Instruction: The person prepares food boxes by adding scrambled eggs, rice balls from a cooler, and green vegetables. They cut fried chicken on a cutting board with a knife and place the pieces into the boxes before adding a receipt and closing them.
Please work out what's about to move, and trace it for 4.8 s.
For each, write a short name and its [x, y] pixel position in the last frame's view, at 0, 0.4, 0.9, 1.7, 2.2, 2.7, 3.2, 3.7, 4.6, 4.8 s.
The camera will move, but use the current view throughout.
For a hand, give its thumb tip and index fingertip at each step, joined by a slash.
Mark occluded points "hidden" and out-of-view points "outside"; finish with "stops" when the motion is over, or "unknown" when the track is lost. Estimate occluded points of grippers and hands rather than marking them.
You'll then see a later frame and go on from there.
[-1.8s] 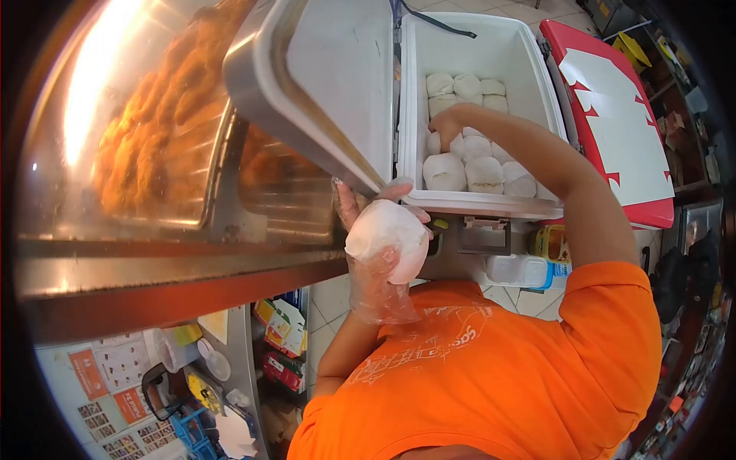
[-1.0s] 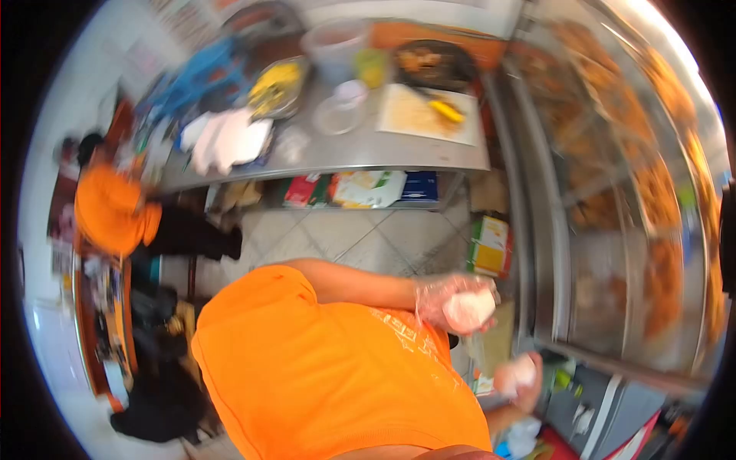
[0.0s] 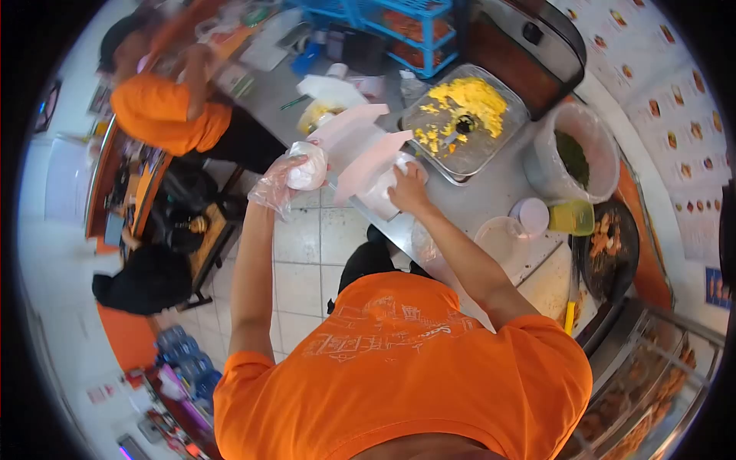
wrapped white rice ball: [406, 172] [395, 185] stops
sliding glass door: [630, 420] [630, 420] [630, 420] [636, 417] outside outside outside stops
large fried chicken piece: hidden hidden hidden hidden hidden hidden hidden [646, 395] [552, 289] [553, 293]
yellow-handled knife: [572, 301] [572, 301] [572, 301] [572, 301] [572, 301] [572, 301] [572, 301] [572, 301] [573, 306] [578, 315]
paper takeaway box: [345, 138] [352, 127] hidden hidden hidden hidden hidden hidden [367, 136] [367, 136]
left hand: [302, 154]/[317, 147] [380, 135]/[379, 126] [506, 211]/[506, 165] [702, 365]/[703, 357] unknown
right hand: [392, 189]/[398, 168] [535, 338]/[546, 335] outside outside outside outside outside [565, 400]/[573, 398] [564, 335]/[576, 325] [561, 346]/[568, 341]

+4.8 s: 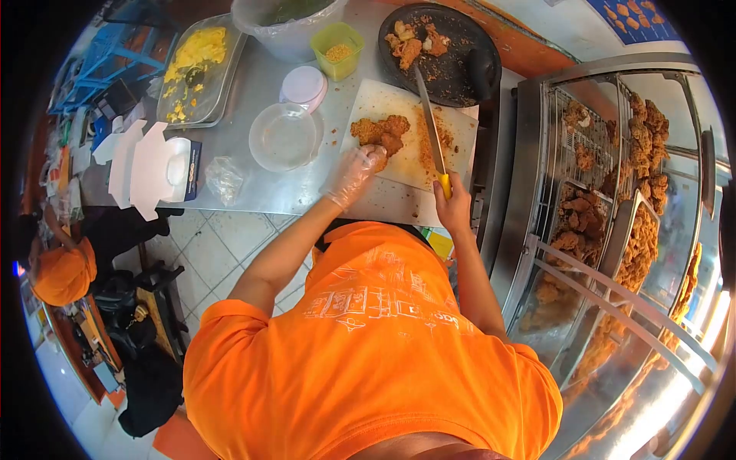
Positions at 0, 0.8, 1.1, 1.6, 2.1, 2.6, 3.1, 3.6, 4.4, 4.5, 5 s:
large fried chicken piece: [381, 135] [393, 141] [392, 141] [394, 140] [391, 134] [388, 136] [388, 136] [389, 131] [391, 138] [403, 139] [392, 130]
yellow-handled knife: [434, 136] [416, 144] [408, 138] [401, 128] [387, 123] [389, 137] [384, 137] [368, 125] [400, 128] [430, 140] [468, 207]
left hand: [369, 169]/[380, 154] [399, 166]/[393, 122] [398, 168]/[394, 125] [395, 163]/[387, 122] [382, 143]/[372, 120] [367, 139]/[357, 116] [359, 138]/[354, 116] [358, 140]/[353, 126] [380, 132]/[368, 105] [391, 149]/[400, 113] [373, 147]/[411, 126]
right hand: [436, 183]/[444, 172] [429, 183]/[436, 183] [421, 170]/[427, 171] [412, 160]/[419, 161] [396, 160]/[404, 162] [400, 179]/[407, 181] [392, 173]/[401, 175] [377, 166]/[384, 169] [402, 178]/[412, 176] [429, 188]/[436, 185] [459, 237]/[461, 238]

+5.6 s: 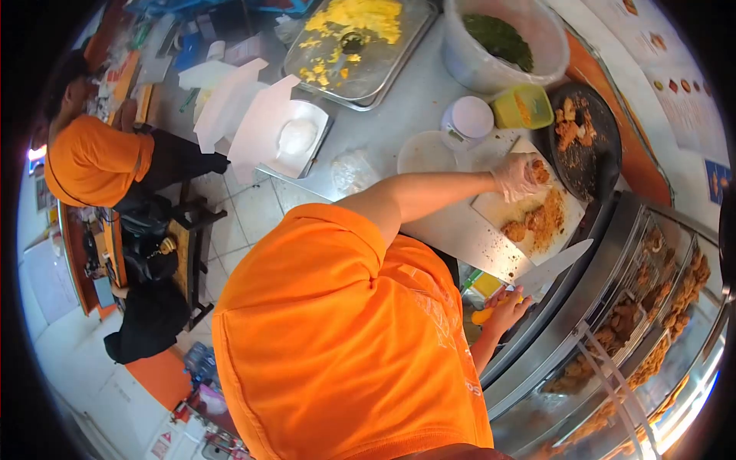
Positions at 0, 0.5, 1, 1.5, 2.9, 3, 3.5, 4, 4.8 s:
large fried chicken piece: [537, 172] [296, 114] [302, 116] stops
yellow-handled knife: [538, 276] [551, 251] [568, 276] [564, 272] [512, 214] [510, 199] stops
paper takeaway box: [230, 106] [230, 106] [230, 106] [230, 106] [230, 106] [230, 106] [240, 119] [228, 112] hidden
cut fried chicken pieces: [523, 225] [523, 225] [523, 225] [523, 225] [442, 137] [360, 113] [244, 96] [262, 99] [262, 99]
left hand: [539, 187]/[536, 170] [318, 116]/[294, 109] [504, 199]/[505, 193] [338, 116]/[327, 114] [460, 142]/[446, 125] [384, 117]/[367, 102] [246, 95]/[241, 86] [204, 84]/[212, 77] [258, 38]/[251, 2]
right hand: [519, 287]/[522, 286] [522, 254]/[528, 255] [546, 281]/[551, 283] [546, 278]/[551, 277] [515, 255]/[529, 246] [515, 241]/[530, 232] [338, 115]/[333, 109] [354, 125]/[360, 124] [622, 383]/[626, 381]

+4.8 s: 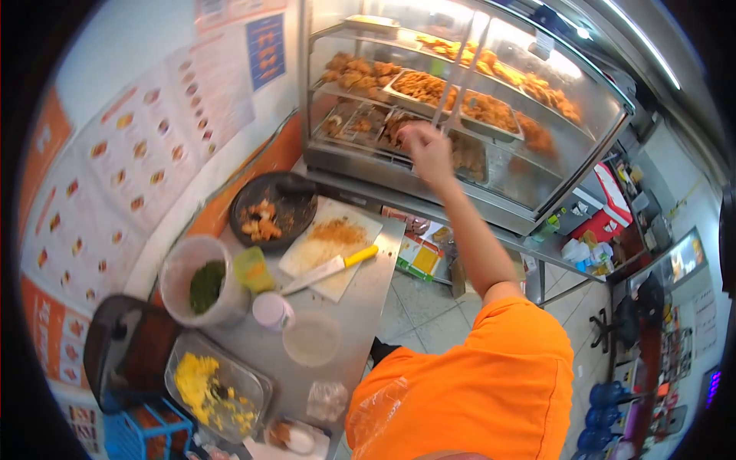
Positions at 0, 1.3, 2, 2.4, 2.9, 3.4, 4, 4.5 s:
paper receipt: [541, 44] hidden outside outside outside hidden hidden hidden
small dark fried chicken piece: hidden hidden hidden hidden hidden [136, 458] [124, 439] [271, 402]
left hand: [207, 441]/[181, 441] [291, 353]/[273, 346] outside outside outside unknown
right hand: [406, 140]/[403, 137] [336, 113]/[334, 106] outside outside outside outside [116, 441]/[117, 438] [263, 413]/[257, 411]

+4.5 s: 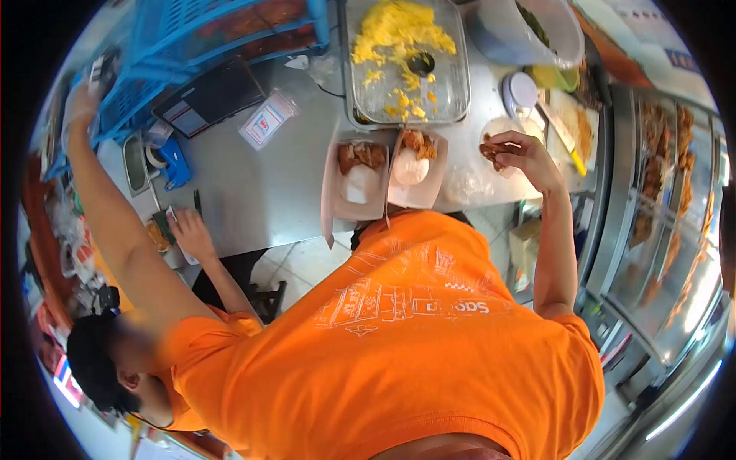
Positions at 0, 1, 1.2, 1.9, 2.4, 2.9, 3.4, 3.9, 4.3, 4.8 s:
paper receipt: [99, 71] [378, 131] [362, 138] [336, 49] [351, 49] [341, 100] [327, 211] [318, 172] [370, 64] [371, 59]
small dark fried chicken piece: [497, 152] [433, 146] [435, 160] stops
black measuring scoop: [422, 64] [422, 64] [422, 64] [396, 29] [377, 41] [366, 95] [342, 204] [367, 105] [408, 35] [402, 42]
paper takeaway box: [358, 178] [358, 178] [358, 178] [358, 178] [358, 178] [358, 178] [349, 191] [367, 185] stops
left hand: [96, 78]/[88, 74] [412, 151]/[401, 141] [398, 150]/[380, 138] [360, 63]/[340, 62] [372, 65]/[348, 59] [375, 121]/[347, 112] [345, 227]/[329, 225] [346, 179]/[320, 175] [374, 87]/[363, 82] [374, 79]/[367, 75]
right hand: [496, 154]/[491, 143] [442, 160]/[433, 146] [447, 169]/[440, 163] [413, 53]/[412, 45] [392, 54]/[394, 51] [386, 102]/[389, 96] [365, 205]/[362, 197] [397, 125]/[395, 118] [425, 54]/[424, 51] [420, 62]/[417, 59]

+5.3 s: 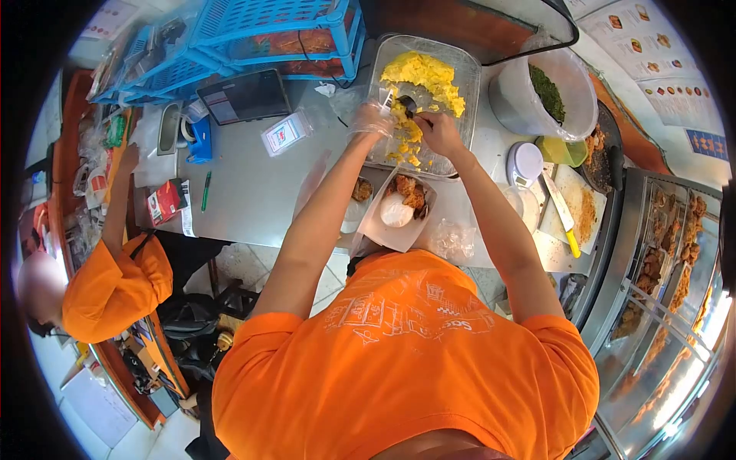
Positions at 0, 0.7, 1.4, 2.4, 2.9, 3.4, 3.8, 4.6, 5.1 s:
paper receipt: [384, 101] [411, 181] [370, 238] [461, 178] [464, 161] [431, 176] [377, 240] [365, 290] [339, 285]
black measuring scoop: [406, 106] [431, 179] [414, 180] [423, 134] stops
long dark serving spoon: hidden hidden hidden [547, 97] [539, 111] [569, 114] [579, 109] [432, 226] [422, 225]
paper takeaway box: [398, 213] [412, 218] [398, 215] [413, 215] [413, 215] [413, 215] [413, 215] [399, 217] [393, 219]
left hand: [396, 118]/[380, 112] [426, 205]/[406, 196] [391, 241]/[381, 227] [434, 139]/[461, 129] [444, 120]/[462, 114] [392, 140]/[424, 118] [333, 230]/[364, 189] [353, 267]/[356, 244] [321, 260]/[328, 240]
right hand: [417, 119]/[416, 119] [454, 209]/[451, 204] [442, 203]/[437, 199] [564, 97]/[561, 100] [552, 119]/[548, 117] [576, 111]/[567, 109] [589, 121]/[580, 119] [453, 217]/[458, 216] [444, 217]/[449, 212]

